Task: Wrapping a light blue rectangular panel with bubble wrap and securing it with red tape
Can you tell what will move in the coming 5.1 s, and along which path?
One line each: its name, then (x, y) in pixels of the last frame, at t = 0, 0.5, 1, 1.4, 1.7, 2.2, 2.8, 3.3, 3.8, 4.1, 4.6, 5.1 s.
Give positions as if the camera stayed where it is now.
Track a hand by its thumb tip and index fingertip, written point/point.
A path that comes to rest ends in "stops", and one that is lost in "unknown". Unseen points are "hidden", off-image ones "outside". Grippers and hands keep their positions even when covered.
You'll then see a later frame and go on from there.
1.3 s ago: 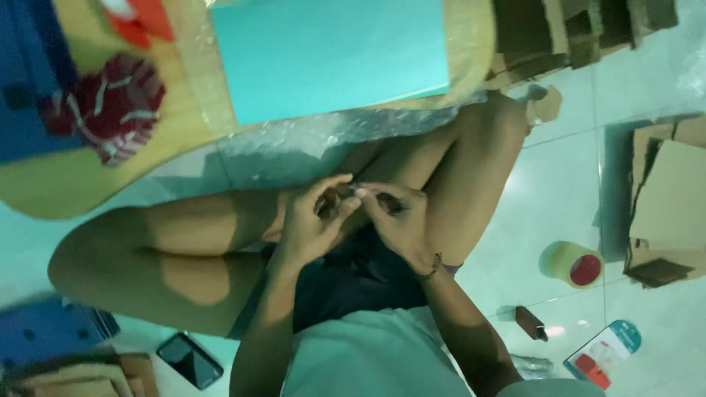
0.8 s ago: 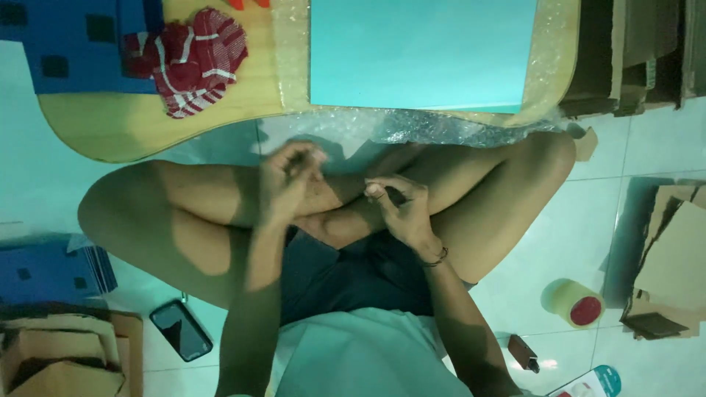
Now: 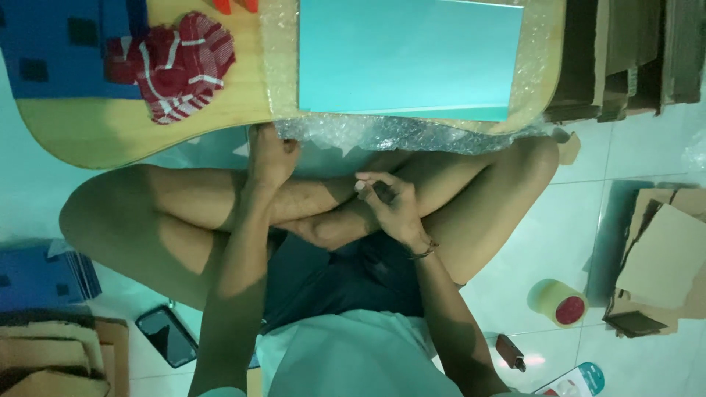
red cloth with white stripes: (180, 66) (180, 66) (180, 66) (180, 66) (205, 51) (325, 57) (515, 56) (523, 58) (469, 88) (417, 90) (350, 70) (344, 85)
left hand: (286, 135)/(282, 125) (293, 137)/(293, 130) (295, 133)/(294, 130) (297, 145)/(285, 150) (231, 140)/(221, 140) (303, 135)/(308, 126) (486, 77)/(500, 75) (501, 77)/(497, 82) (437, 98)/(447, 107) (363, 99)/(396, 101) (310, 91)/(338, 82) (313, 100)/(343, 95)
right hand: (364, 189)/(357, 177) (411, 193)/(404, 176) (489, 174)/(494, 149) (514, 80)/(528, 41) (504, 95)/(537, 24) (485, 125)/(547, 8) (482, 147)/(541, 3) (485, 143)/outside (479, 146)/(534, 7) (482, 144)/(534, 7) (482, 144)/(536, 6) (485, 144)/(529, 15)

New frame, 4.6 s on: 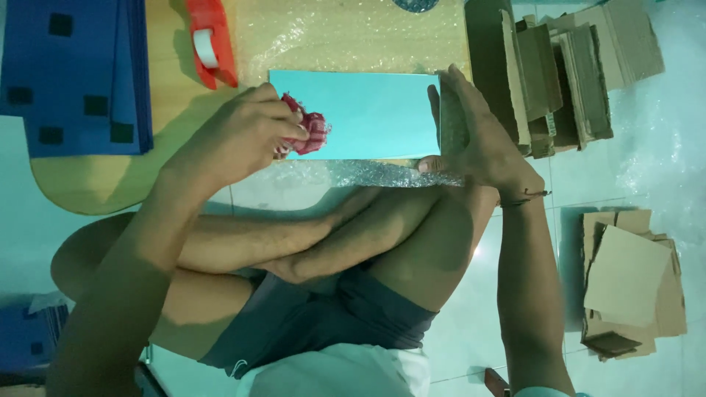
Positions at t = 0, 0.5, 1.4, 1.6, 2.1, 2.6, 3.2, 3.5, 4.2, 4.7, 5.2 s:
red cloth with white stripes: (303, 128) (303, 138) (437, 114) (432, 120) (409, 137) (335, 111) (319, 134) (375, 140) (432, 110) (359, 127) (306, 108)
left hand: (278, 143)/(300, 134) (280, 150)/(305, 144) (430, 115)/(428, 121) (425, 124)/(426, 129) (392, 144)/(408, 145) (322, 127)/(335, 129) (306, 152)/(325, 150) (375, 151)/(382, 152) (421, 114)/(428, 126) (348, 146)/(361, 143) (287, 124)/(304, 117)
right hand: (425, 175)/(445, 71) (427, 175)/(442, 77) (426, 178)/(457, 70) (426, 182)/(457, 68) (437, 175)/(453, 71) (439, 176)/(441, 76) (449, 175)/(440, 78) (451, 176)/(442, 74) (432, 174)/(456, 70) stops

